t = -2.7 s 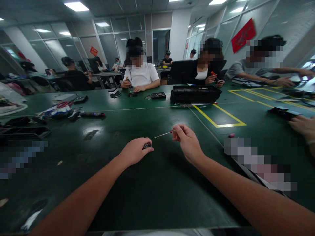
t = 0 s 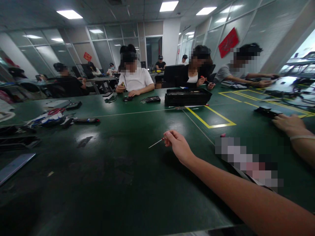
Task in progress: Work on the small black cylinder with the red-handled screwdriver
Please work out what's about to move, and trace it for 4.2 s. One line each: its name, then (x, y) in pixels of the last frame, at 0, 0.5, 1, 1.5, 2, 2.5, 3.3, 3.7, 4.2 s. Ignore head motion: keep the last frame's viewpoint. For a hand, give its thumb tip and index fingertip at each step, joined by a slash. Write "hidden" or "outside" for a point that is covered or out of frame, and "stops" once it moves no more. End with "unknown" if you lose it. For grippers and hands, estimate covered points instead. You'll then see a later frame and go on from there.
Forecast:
small black cylinder: hidden hidden (140, 138) (143, 145) stops
small round cap: hidden hidden (141, 136) (147, 144) stops
right hand: (166, 132)/(163, 136) (166, 131)/(164, 137) (165, 132)/(164, 137) (167, 137)/(163, 134) (167, 136)/(164, 135) (161, 139)/(173, 151) (159, 143)/(162, 144) (159, 142)/(157, 143) (162, 142)/(158, 139)

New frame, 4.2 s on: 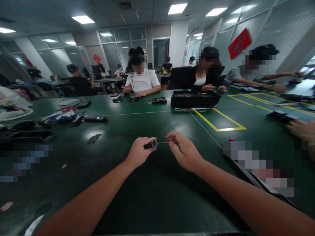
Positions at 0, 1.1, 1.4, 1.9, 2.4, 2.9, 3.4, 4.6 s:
red-handled screwdriver: (168, 143) (167, 142) (168, 138) (171, 136) (169, 138) (168, 139) (169, 137) (173, 135)
small round cap: (154, 144) (152, 142) (153, 141) (154, 142) (155, 142) (154, 142) (155, 142) (150, 153)
right hand: (170, 142)/(166, 139) (169, 139)/(167, 137) (171, 137)/(171, 135) (175, 130)/(174, 134) (173, 133)/(171, 135) (170, 137)/(169, 139) (173, 134)/(172, 133) (179, 129)/(176, 132)

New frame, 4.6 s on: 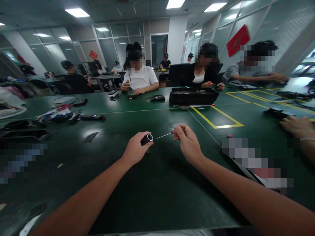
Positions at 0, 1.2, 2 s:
small black cylinder: (147, 139) (144, 150) (144, 150)
left hand: (151, 142)/(152, 134) (149, 155)/(150, 151) (149, 153)/(149, 152)

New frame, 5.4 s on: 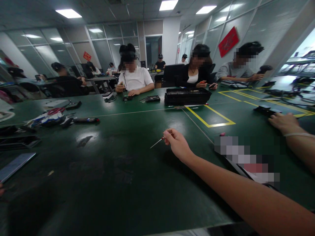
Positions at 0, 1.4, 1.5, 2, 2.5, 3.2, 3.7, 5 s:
small black cylinder: hidden (42, 162) (63, 153) (138, 139) (141, 143) (141, 144) (141, 144) (144, 145)
small round cap: hidden hidden hidden (140, 138) (143, 141) (144, 143) (143, 143) (147, 143)
right hand: (164, 132)/(163, 136) (163, 133)/(162, 136) (162, 135)/(161, 134) (165, 133)/(162, 132) (162, 135)/(161, 134) (163, 132)/(167, 144) (159, 137)/(168, 149) (167, 129)/(165, 134)

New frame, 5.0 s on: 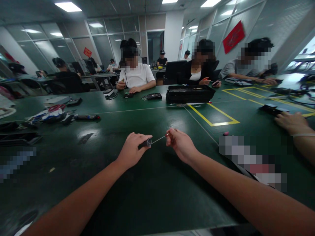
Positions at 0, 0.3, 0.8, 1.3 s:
red-handled screwdriver: (166, 135) (166, 134) (171, 127) (171, 127)
small black cylinder: (145, 143) (143, 142) (144, 144) (162, 150)
small round cap: (149, 142) (163, 150) (163, 150) hidden
left hand: (148, 146)/(152, 137) (147, 145)/(149, 136) (149, 147)/(150, 139) (166, 156)/(167, 151)
right hand: (169, 128)/(167, 133) (171, 128)/(168, 131) (173, 126)/(171, 125) (173, 126)/(171, 125)

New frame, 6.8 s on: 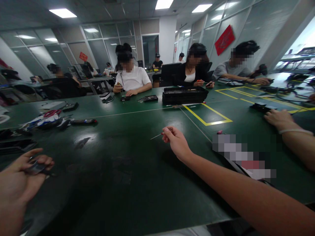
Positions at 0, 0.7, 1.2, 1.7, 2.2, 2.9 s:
red-handled screwdriver: (162, 134) (160, 135) (158, 136) (159, 138) (158, 140) (156, 139)
right hand: (164, 128)/(162, 132) (164, 131)/(161, 131) (161, 134)/(158, 134) (160, 131)/(168, 146) (157, 134)/(169, 150) (157, 139)/(154, 139)

